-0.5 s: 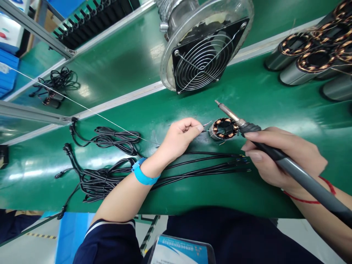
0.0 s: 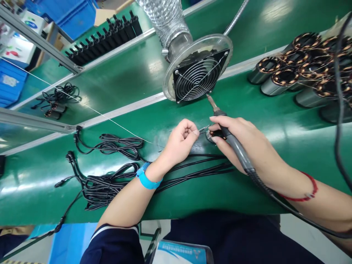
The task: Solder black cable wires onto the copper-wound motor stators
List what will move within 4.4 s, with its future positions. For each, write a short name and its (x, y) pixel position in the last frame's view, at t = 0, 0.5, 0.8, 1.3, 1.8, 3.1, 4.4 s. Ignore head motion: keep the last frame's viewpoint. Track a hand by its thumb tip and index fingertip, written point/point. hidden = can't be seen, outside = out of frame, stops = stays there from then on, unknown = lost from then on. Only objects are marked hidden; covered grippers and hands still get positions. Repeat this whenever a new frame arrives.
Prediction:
soldering iron: (231, 139) (231, 134) (226, 135) (263, 147) (266, 164) stops
coiled black cable: (120, 146) (121, 146) (122, 145) (125, 146) (130, 144) stops
thin silver solder wire: (91, 109) (94, 107) (98, 108) (103, 117) (115, 118) (116, 122) (118, 125)
right hand: (215, 137)/(208, 120) (210, 134)/(209, 117) (210, 133)/(205, 119) (234, 143)/(233, 127) (241, 157)/(242, 149) (241, 155)/(241, 153) (240, 156)/(243, 147)

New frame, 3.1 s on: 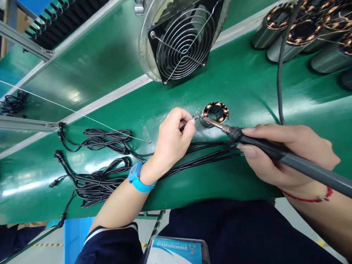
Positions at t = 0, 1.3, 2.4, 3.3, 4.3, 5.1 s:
soldering iron: (271, 150) (273, 147) (282, 119) (239, 118) (240, 121) (271, 123)
thin silver solder wire: (80, 114) (84, 117) (82, 117) (73, 113) (69, 95) (73, 108)
left hand: (189, 122)/(189, 125) (190, 123)/(190, 126) (191, 122)/(191, 125) (192, 123)/(192, 125) (202, 125)/(203, 128) (196, 125)/(197, 128)
right hand: (238, 141)/(239, 138) (238, 142)/(241, 131) (237, 117)/(231, 87) (213, 123)/(212, 99) (210, 122)/(212, 94) (232, 118)/(229, 91)

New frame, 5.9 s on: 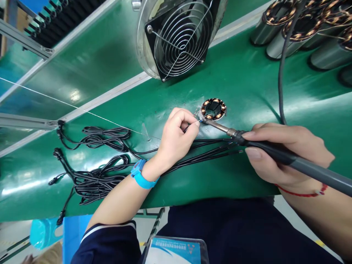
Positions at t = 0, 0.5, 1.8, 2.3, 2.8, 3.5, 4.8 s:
soldering iron: (274, 152) (272, 151) (227, 126) (234, 107) (226, 117) (232, 116) (243, 118)
copper-wound motor stator: (213, 111) (213, 111) (208, 113) (211, 109) (211, 115) (210, 119) (127, 94)
coiled black cable: (106, 138) (107, 137) (104, 138) (101, 138) (101, 138) (98, 138) (80, 142)
thin silver solder wire: (83, 110) (86, 112) (76, 104) (64, 112) (56, 96) (56, 96) outside
left hand: (195, 123)/(195, 127) (196, 122)/(196, 126) (195, 121)/(194, 124) (196, 116)/(190, 121) (206, 112)/(197, 118) (206, 115)/(200, 126) (79, 84)/(96, 94)
right hand: (243, 145)/(236, 140) (243, 145)/(240, 137) (210, 125)/(198, 113) (212, 115)/(211, 88) (206, 124)/(202, 98) (208, 117)/(205, 98) (219, 116)/(213, 101)

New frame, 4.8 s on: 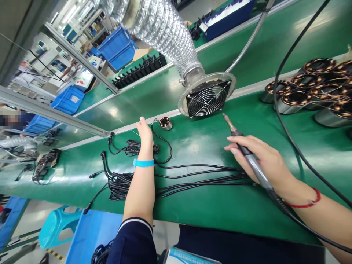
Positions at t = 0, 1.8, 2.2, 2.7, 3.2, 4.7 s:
soldering iron: (247, 154) outside outside (242, 156) (242, 153) (244, 150)
copper-wound motor stator: hidden (336, 113) (337, 113) (224, 149) (225, 150) (230, 148)
thin silver solder wire: (110, 114) (118, 110) (120, 111) (122, 120) (127, 117) (128, 121)
left hand: (141, 115)/(147, 121) (214, 159)/(212, 163) (216, 159)/(214, 162) (214, 144)/(207, 152) (207, 148)/(206, 153) (224, 159)/(222, 164)
right hand: (231, 150)/(225, 139) (346, 122)/outside (333, 116)/(333, 116) (236, 156)/(225, 150) (226, 156)/(222, 143) (229, 152)/(226, 137)

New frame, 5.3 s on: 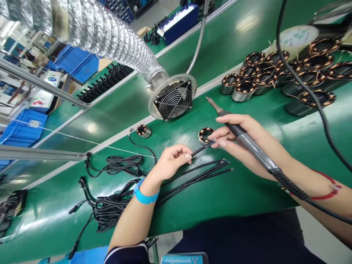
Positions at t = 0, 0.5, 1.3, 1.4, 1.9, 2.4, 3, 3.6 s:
soldering iron: (243, 136) (243, 137) (226, 145) (227, 145) (224, 149) (224, 138) (232, 152) (229, 153)
copper-wound motor stator: (206, 136) (206, 136) (206, 136) (206, 136) (206, 136) (203, 141) (199, 142) (199, 142)
coiled black cable: (121, 198) (120, 200) (121, 199) (121, 199) (120, 199) (120, 195) (124, 191) (126, 189)
thin silver solder wire: (91, 142) (91, 142) (91, 142) (91, 142) (93, 144) (99, 141) (105, 139) (108, 141)
left hand: (196, 155)/(191, 157) (201, 160)/(189, 156) (199, 154)/(198, 166) (202, 154)/(198, 169) (205, 159)/(199, 163) (188, 149)/(188, 150) (186, 143)/(187, 145) (187, 142)/(187, 145)
right hand: (217, 141)/(217, 122) (212, 140)/(217, 120) (205, 154)/(204, 131) (204, 155)/(204, 132) (205, 155)/(202, 135) (211, 137)/(206, 122) (218, 150)/(213, 151) (216, 151)/(210, 152)

